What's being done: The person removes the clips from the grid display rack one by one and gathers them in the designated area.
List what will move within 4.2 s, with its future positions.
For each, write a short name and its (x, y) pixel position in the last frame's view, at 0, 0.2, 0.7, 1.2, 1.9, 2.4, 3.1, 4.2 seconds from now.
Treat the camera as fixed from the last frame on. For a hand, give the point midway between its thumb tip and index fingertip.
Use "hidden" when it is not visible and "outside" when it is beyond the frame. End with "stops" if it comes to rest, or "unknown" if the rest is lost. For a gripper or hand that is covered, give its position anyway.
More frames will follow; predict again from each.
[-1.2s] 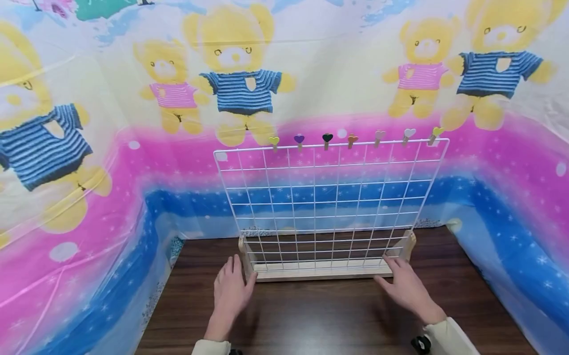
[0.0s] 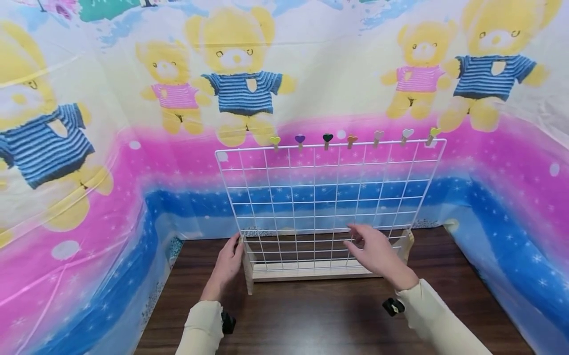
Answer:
yellow heart clip: (276, 142) (276, 142) (276, 142) (276, 142) (276, 142) (275, 142) (276, 143) (277, 155)
right hand: (336, 230) (332, 221) (318, 208) (294, 180) (275, 145) (268, 145) (266, 147) (267, 159)

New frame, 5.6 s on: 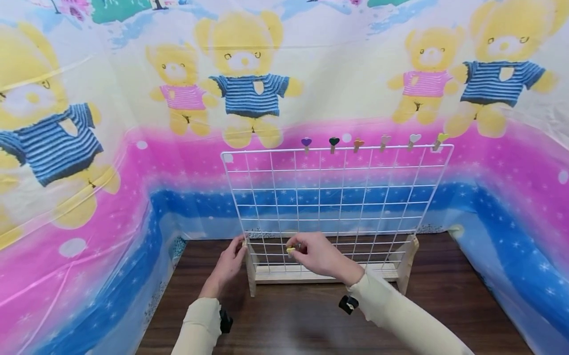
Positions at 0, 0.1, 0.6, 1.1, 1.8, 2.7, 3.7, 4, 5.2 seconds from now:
yellow heart clip: (291, 250) (291, 256) (291, 279) (291, 289) (291, 307) (287, 314) stops
right hand: (282, 248) (282, 253) (282, 274) (284, 284) (285, 298) (281, 307) (281, 305) (281, 305) (285, 281)

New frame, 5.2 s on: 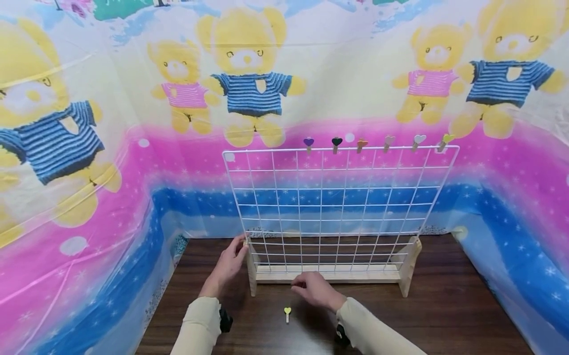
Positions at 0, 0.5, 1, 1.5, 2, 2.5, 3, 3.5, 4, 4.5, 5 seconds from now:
purple heart clip: (309, 143) (309, 143) (309, 143) (309, 143) (309, 143) (309, 143) (309, 143) (308, 143) (308, 145) (307, 143) (306, 171)
right hand: (286, 282) (285, 264) (290, 244) (298, 201) (300, 167) (299, 147) (299, 143) (298, 145) (298, 148) (297, 147) (297, 173)

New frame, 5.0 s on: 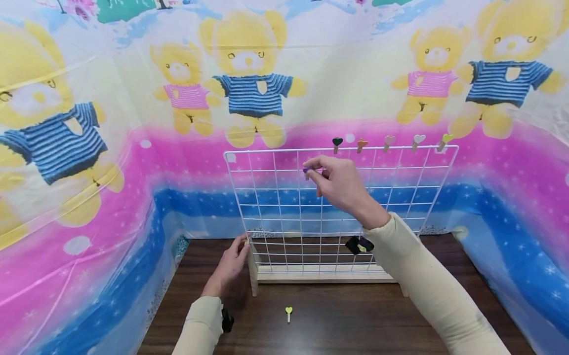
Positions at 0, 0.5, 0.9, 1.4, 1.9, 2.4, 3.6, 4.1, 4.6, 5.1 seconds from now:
purple heart clip: (307, 172) (309, 200) (306, 224) (307, 250) (308, 271) (308, 287) (308, 307) (307, 310) stops
right hand: (298, 173) (299, 202) (297, 225) (297, 248) (300, 268) (300, 283) (299, 300) stops

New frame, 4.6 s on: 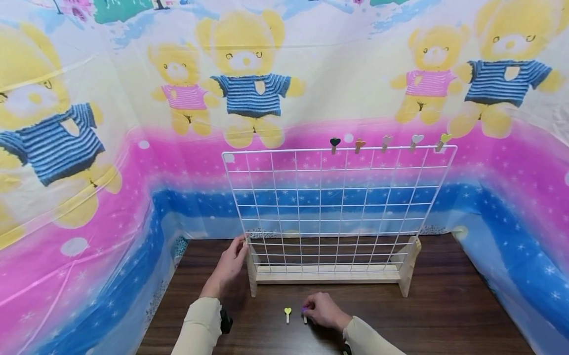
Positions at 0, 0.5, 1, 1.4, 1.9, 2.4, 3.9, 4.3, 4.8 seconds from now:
right hand: (297, 305) (296, 304) (294, 303) (294, 302) (302, 289) (308, 265) (324, 146) stops

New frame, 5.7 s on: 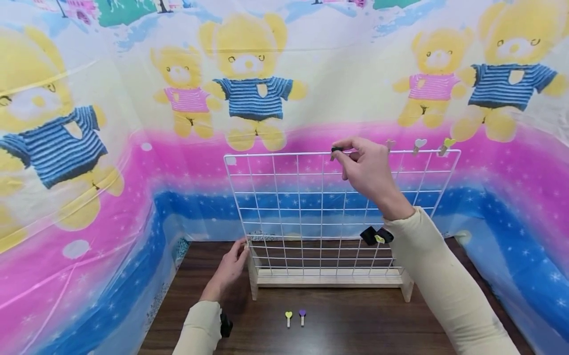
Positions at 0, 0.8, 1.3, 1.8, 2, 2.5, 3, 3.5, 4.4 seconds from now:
black heart clip: (336, 151) (332, 206) (328, 243) (324, 274) (324, 285) (321, 304) (318, 318) stops
right hand: (323, 152) (319, 204) (317, 239) (315, 270) (314, 280) (313, 298) (311, 309) (308, 313) (306, 311)

